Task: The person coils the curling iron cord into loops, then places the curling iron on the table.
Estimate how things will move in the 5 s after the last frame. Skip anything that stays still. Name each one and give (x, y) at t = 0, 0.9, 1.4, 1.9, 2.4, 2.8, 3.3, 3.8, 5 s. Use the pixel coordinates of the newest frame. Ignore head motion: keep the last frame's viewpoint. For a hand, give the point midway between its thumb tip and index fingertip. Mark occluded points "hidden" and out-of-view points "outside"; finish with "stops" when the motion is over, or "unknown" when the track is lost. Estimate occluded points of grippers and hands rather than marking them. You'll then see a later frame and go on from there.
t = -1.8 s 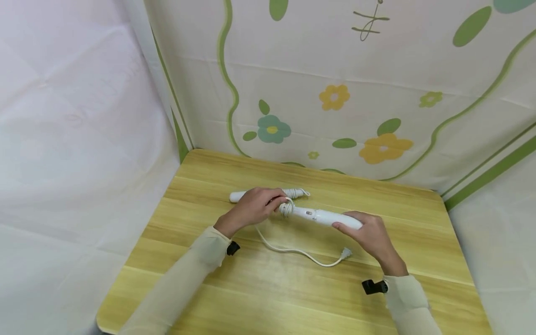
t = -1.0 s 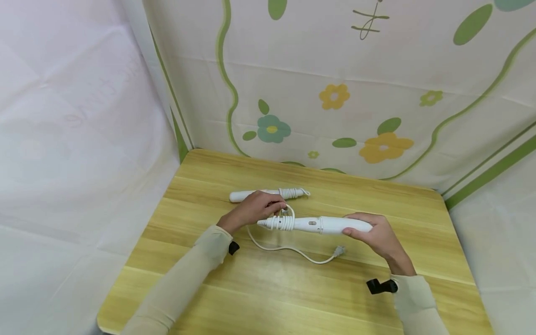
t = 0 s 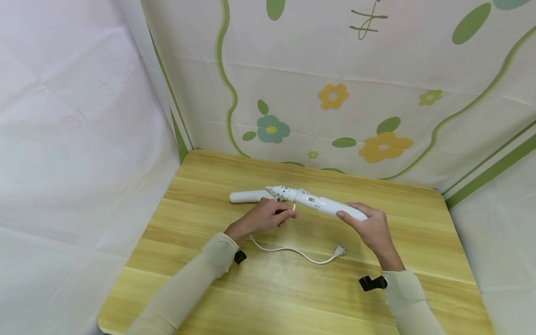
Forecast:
white curling iron with cord: (318, 203) (316, 215) (320, 228) (329, 199) (330, 180) (329, 172) (329, 183) (317, 210) (327, 187)
left hand: (294, 219) (291, 206) (298, 216) (307, 203) (309, 190) (302, 187) (297, 187) (296, 186) (305, 203)
right hand: (343, 212) (342, 220) (347, 227) (357, 208) (356, 190) (354, 184) (354, 192) (342, 213) (353, 197)

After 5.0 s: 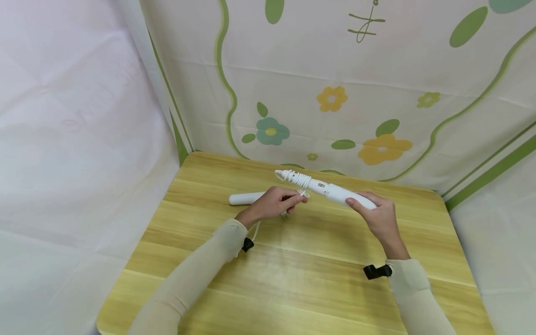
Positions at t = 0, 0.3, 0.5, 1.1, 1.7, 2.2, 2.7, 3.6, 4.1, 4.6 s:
white curling iron with cord: (327, 189) (331, 187) (325, 196) (319, 220) (325, 197) (326, 189) (320, 205) (323, 216) (324, 195) (323, 192)
right hand: (352, 199) (354, 198) (350, 205) (348, 222) (353, 204) (353, 200) (346, 212) (351, 217) (349, 204) (348, 202)

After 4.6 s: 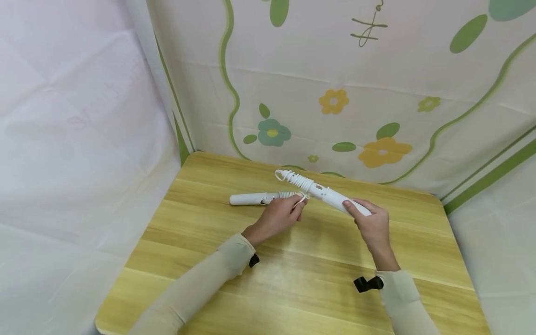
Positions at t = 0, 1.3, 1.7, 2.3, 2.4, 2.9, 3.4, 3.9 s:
white curling iron with cord: (324, 194) (316, 231) (318, 222) (320, 210) (321, 210) (325, 218) (335, 229) (335, 230)
right hand: (348, 203) (343, 230) (346, 222) (344, 218) (345, 219) (347, 230) (357, 236) (360, 231)

